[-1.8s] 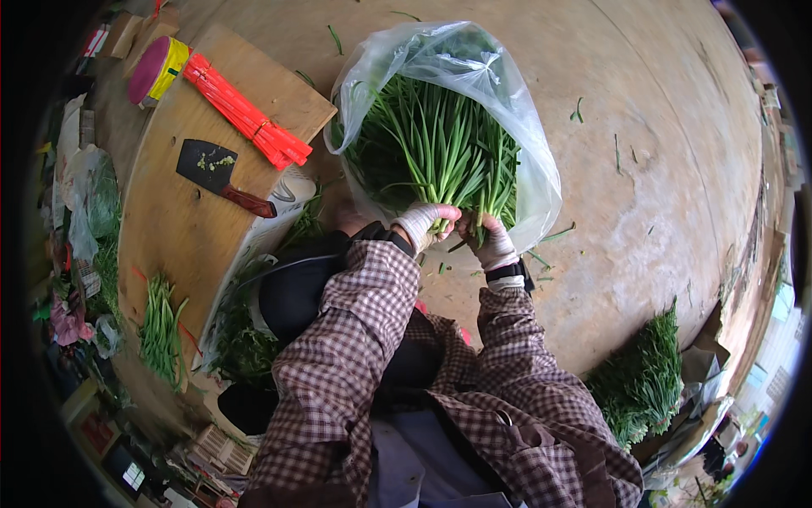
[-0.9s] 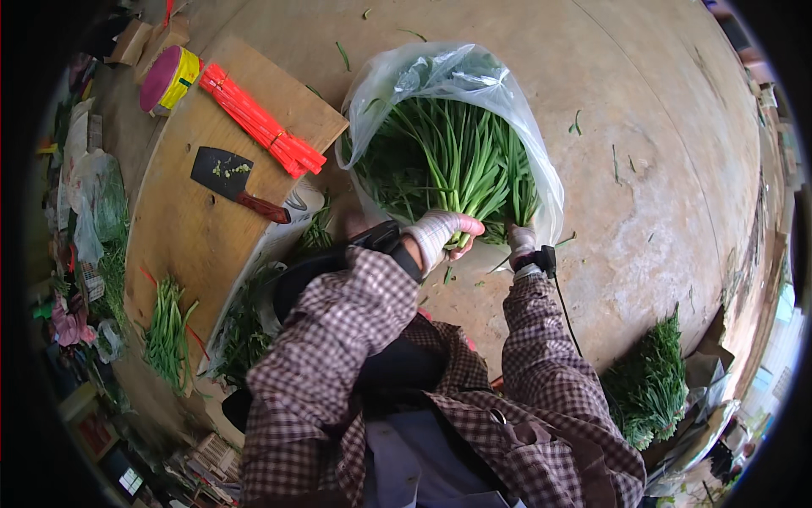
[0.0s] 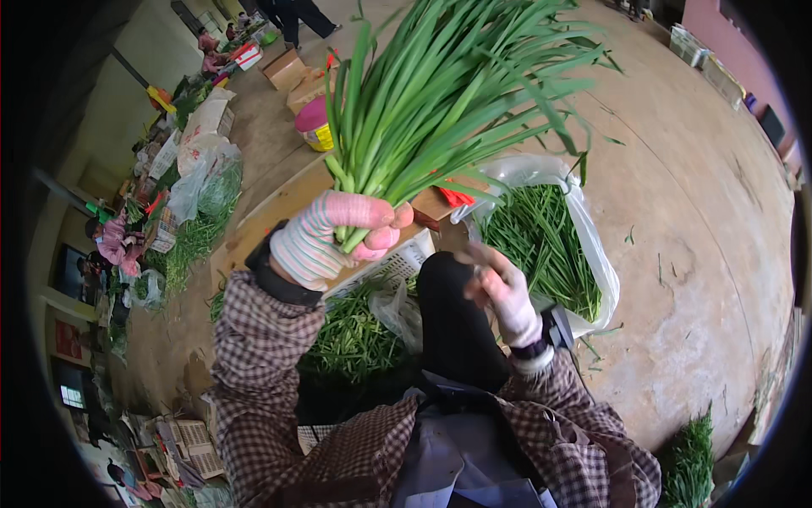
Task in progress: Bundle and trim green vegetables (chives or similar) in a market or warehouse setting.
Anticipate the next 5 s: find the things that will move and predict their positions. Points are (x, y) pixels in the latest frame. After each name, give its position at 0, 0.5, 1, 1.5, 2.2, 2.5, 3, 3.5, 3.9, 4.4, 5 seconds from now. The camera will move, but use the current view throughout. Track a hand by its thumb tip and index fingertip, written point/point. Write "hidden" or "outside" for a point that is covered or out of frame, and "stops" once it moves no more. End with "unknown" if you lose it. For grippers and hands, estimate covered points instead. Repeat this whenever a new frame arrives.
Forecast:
large bunch of green chives: (431, 108) (381, 165) (363, 160) (326, 139) (264, 194) (230, 233) (180, 340) (183, 371) (186, 382) (178, 396) (186, 395)
left hand: (382, 206)/(403, 209) (401, 299)/(401, 287) (342, 238)/(325, 174) (329, 216)/(326, 201) (316, 235)/(316, 227) (252, 231)/(259, 219) (144, 347)/(128, 319) (156, 382)/(133, 350) (156, 396)/(137, 368) (148, 410)/(128, 389) (157, 410)/(136, 390)
right hand: (491, 277)/(480, 249) (418, 180)/(369, 169) (385, 213)/(357, 198) (353, 221)/(348, 195) (308, 239)/(308, 202) (275, 264)/(252, 219) (287, 268)/(274, 226) (272, 326)/(266, 321) (287, 334)/(260, 331) (361, 316)/(350, 311) (307, 337)/(310, 331)

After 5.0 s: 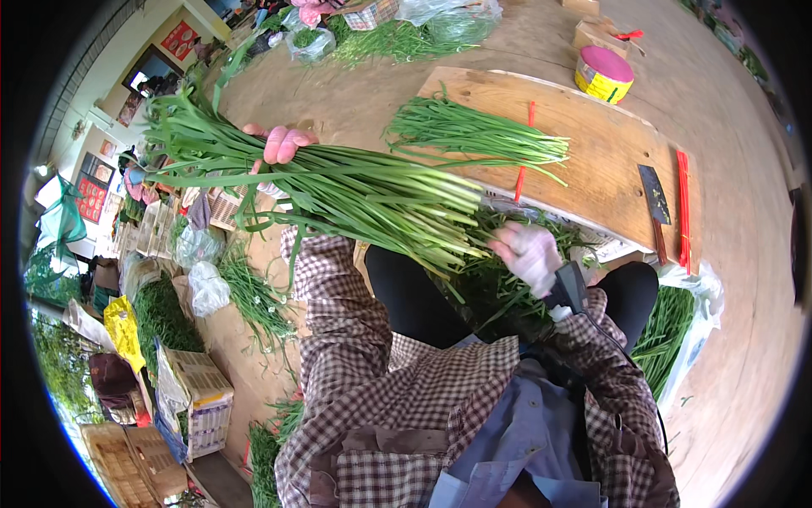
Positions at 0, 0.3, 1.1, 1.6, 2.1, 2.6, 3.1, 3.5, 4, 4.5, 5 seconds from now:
large bunch of green chives: (320, 180) (318, 181) (333, 179) (347, 183) (343, 189) (310, 173) (332, 159) (320, 156) (348, 160) (319, 150) (330, 143)
left hand: (255, 166)/(250, 123) (252, 171)/(250, 126) (274, 164)/(268, 123) (293, 173)/(290, 122) (291, 177)/(288, 130) (263, 156)/(261, 126) (300, 123)/(313, 122) (275, 123)/(291, 119) (310, 115)/(325, 118) (284, 111)/(299, 114) (306, 111)/(317, 115)
right hand: (497, 242)/(504, 239) (518, 231)/(518, 209) (488, 246)/(478, 229) (461, 233)/(469, 217) (476, 236)/(481, 231) (502, 244)/(507, 220) (487, 250)/(486, 243) (477, 224)/(486, 196) (466, 221)/(474, 205) (474, 242)/(478, 219) (463, 216)/(473, 193)

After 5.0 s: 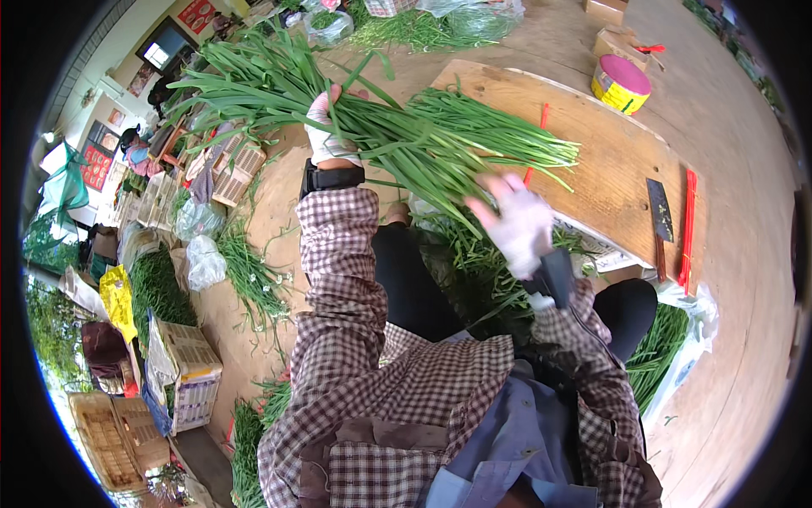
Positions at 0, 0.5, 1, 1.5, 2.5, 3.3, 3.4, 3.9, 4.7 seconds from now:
large bunch of green chives: (353, 118) (348, 133) (352, 133) (326, 166) (332, 183) (353, 116) (370, 107) (524, 116) (391, 102)
left hand: (332, 84)/(343, 89) (327, 96)/(339, 101) (323, 95)/(334, 95) (273, 156)/(261, 123) (263, 175)/(251, 134) (374, 106)/(387, 91) (394, 98)/(407, 91) (545, 104)/(532, 71) (367, 48)/(371, 56)
right hand: (479, 203)/(490, 182) (517, 263)/(518, 253) (471, 180)/(479, 166) (508, 220)/(515, 195) (478, 229)/(474, 219) (447, 222)/(475, 126) (438, 217)/(464, 120) (511, 132)/(492, 103) (474, 177)/(470, 158)

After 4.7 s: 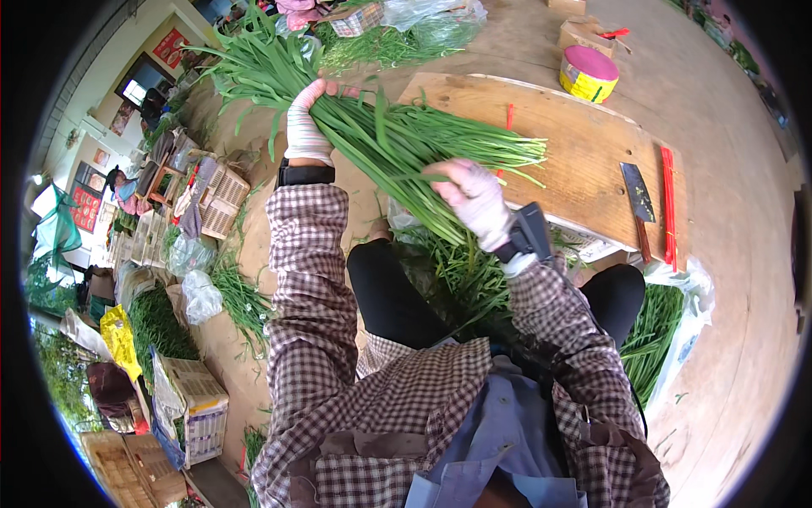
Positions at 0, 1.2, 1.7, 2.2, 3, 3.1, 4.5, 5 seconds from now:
large bunch of green chives: (349, 127) (317, 158) (276, 196) (465, 101) (659, 110) (657, 111) (592, 175) (579, 63)
left hand: (320, 78)/(325, 85) (254, 127)/(256, 110) (209, 184)/(205, 167) (496, 103)/(504, 83) (654, 140)/(641, 94) (645, 134)/(626, 82) (585, 224)/(589, 232) (610, 146)/(618, 131)
right hand: (436, 189)/(431, 171) (438, 170)/(436, 167) (507, 243)/(517, 209) (458, 169)/(488, 88) (615, 134)/(623, 119) (620, 128)/(626, 113) (578, 227)/(584, 221) (582, 156)/(605, 105)

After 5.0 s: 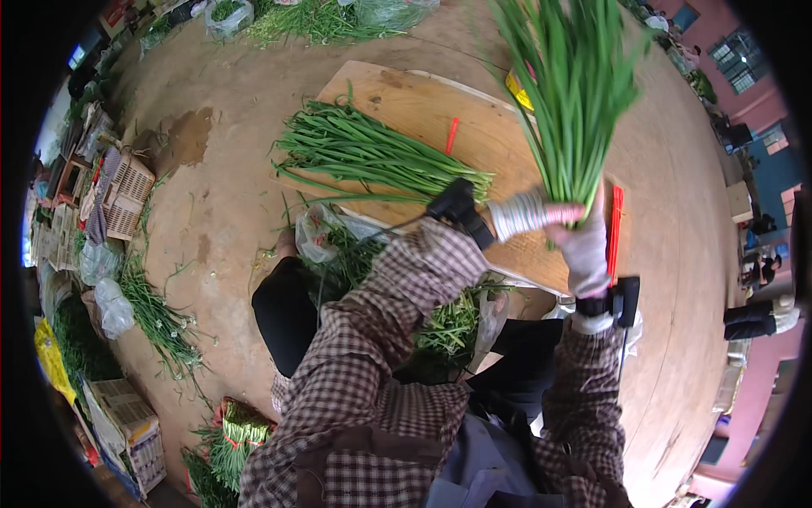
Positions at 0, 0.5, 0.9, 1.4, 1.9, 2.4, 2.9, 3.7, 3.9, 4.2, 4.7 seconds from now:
large bunch of green chives: (574, 114) (369, 147) (372, 145) (408, 147) (398, 149) (397, 140) stops
clear plastic bag of chives: (631, 333) (631, 333) (631, 333) (631, 333) (631, 333) (631, 333) (631, 333) (616, 356) (606, 352) (596, 352) (591, 353)
left hand: (580, 210)/(587, 187) (357, 156)/(352, 165) (432, 180)/(442, 128) (433, 157)/(433, 125) (435, 162)/(439, 124) (408, 141)/(425, 119) (390, 122)/(410, 99) (538, 238)/(560, 220) (545, 247)/(569, 233) (509, 221)/(530, 203) (565, 279)/(589, 265)
right hand: (544, 210)/(582, 160) (466, 171)/(438, 131) (470, 176)/(458, 134) (484, 159)/(503, 128) (454, 151)/(464, 128) (491, 165)/(507, 139) (545, 406)/(547, 403) (536, 415)/(558, 426) (532, 412)/(553, 422) (541, 421)/(546, 421) (548, 422)/(563, 421)

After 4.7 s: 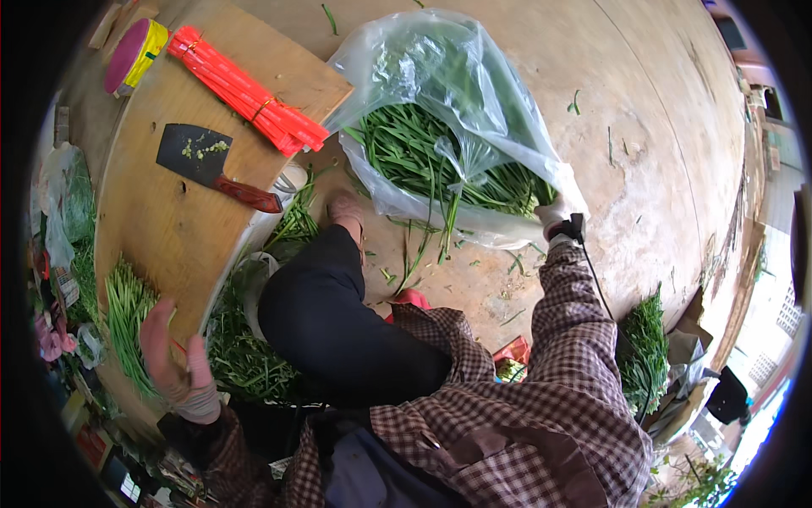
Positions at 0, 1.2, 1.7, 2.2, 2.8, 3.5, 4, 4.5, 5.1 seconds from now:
smaller bunch of green chives: hidden (448, 170) (443, 172) (348, 258) (79, 274) (64, 309) (80, 317) (91, 415) (150, 478)
left hand: (191, 328)/(163, 300) (460, 195)/(457, 200) (453, 199)/(447, 203) (254, 315)/(238, 258) (203, 367)/(196, 346) (72, 352)/(52, 308) (69, 320)/(67, 277) unknown
right hand: (535, 204)/(553, 181) (470, 212)/(488, 194) (424, 225)/(428, 232) (496, 185)/(498, 196) (164, 397)/(120, 313) (122, 338)/(97, 272) (115, 354)/(85, 308) (155, 412)/(140, 421) (267, 430)/(264, 403)

